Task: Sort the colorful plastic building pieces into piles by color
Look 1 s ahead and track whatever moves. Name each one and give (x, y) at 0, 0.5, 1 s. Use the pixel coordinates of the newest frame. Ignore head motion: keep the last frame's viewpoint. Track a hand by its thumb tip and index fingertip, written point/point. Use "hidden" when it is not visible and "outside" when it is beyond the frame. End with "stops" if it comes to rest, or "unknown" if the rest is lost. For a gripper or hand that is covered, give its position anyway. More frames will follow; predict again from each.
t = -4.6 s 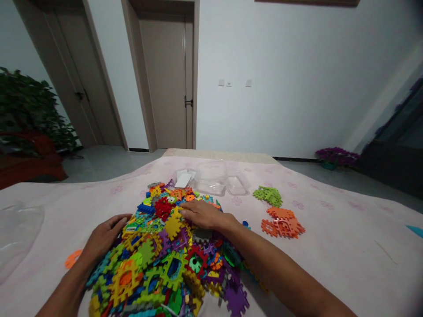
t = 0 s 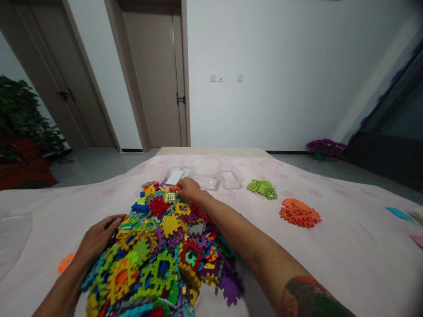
small orange plastic building piece: (175, 188) (201, 200) (252, 194)
right hand: (179, 194)/(178, 189) (196, 203)/(205, 199) (258, 197)/(259, 200)

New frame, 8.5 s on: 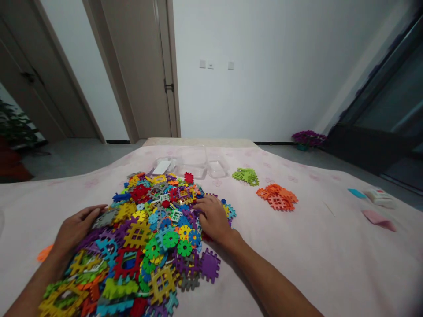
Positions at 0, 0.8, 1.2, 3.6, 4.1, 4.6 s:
heap of mixed-color plastic building pieces: (139, 242) (141, 251) (149, 252) (154, 228) (154, 228) (159, 239)
flat orange plastic building piece: hidden hidden hidden (235, 192) (271, 204) hidden
right hand: (199, 214)/(190, 210) (185, 228)/(177, 211) (175, 239)/(171, 229) (243, 196)/(239, 193) (276, 209)/(270, 203) (233, 213)/(226, 211)

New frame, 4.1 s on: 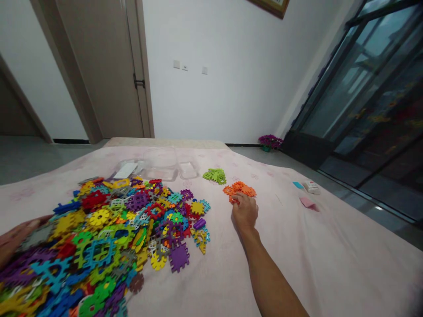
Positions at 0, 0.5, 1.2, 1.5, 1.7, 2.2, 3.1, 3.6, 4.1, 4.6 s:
heap of mixed-color plastic building pieces: (106, 240) (115, 248) (104, 254) (118, 250) (119, 249) (112, 248) (113, 248) (115, 253) (109, 256) (103, 259)
orange plastic frame piece: hidden hidden hidden hidden hidden hidden (206, 188) (238, 195) hidden hidden
right hand: (238, 203)/(234, 198) (200, 211)/(194, 210) (200, 212)/(195, 211) (200, 212)/(194, 212) (200, 212)/(195, 212) (196, 212)/(189, 211) (207, 183)/(209, 181) (242, 189)/(242, 187) (93, 282)/(85, 270) (136, 244)/(130, 249)

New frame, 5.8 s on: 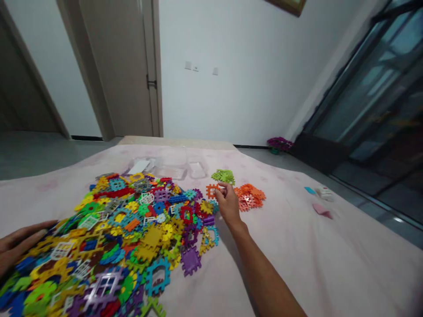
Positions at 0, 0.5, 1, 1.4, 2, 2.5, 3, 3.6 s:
heap of mixed-color plastic building pieces: (116, 240) (116, 240) (111, 248) (123, 252) (125, 252) (117, 252) stops
orange plastic grid piece: (213, 191) (250, 199) hidden hidden hidden hidden hidden hidden
curved orange plastic building piece: hidden hidden hidden (130, 224) (125, 230) (122, 236) (227, 184) hidden
right hand: (216, 190)/(218, 185) (254, 198)/(253, 192) (144, 243)/(133, 239) (148, 251)/(151, 252) (124, 245)/(119, 239) (119, 254)/(120, 227) (224, 188)/(225, 177) (213, 197)/(213, 189)

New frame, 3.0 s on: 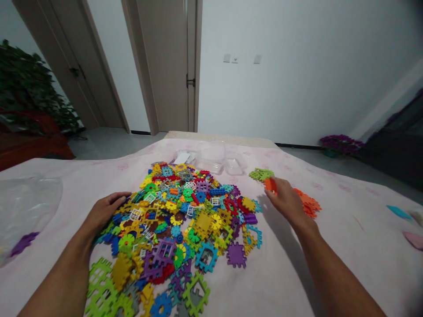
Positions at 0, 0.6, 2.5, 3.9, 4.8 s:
heap of mixed-color plastic building pieces: (173, 229) (173, 229) (179, 216) (179, 229) (173, 229)
right hand: (267, 189)/(269, 177) (254, 196)/(253, 188) (193, 180)/(187, 177) (196, 186)/(189, 182) (178, 182)/(172, 182)

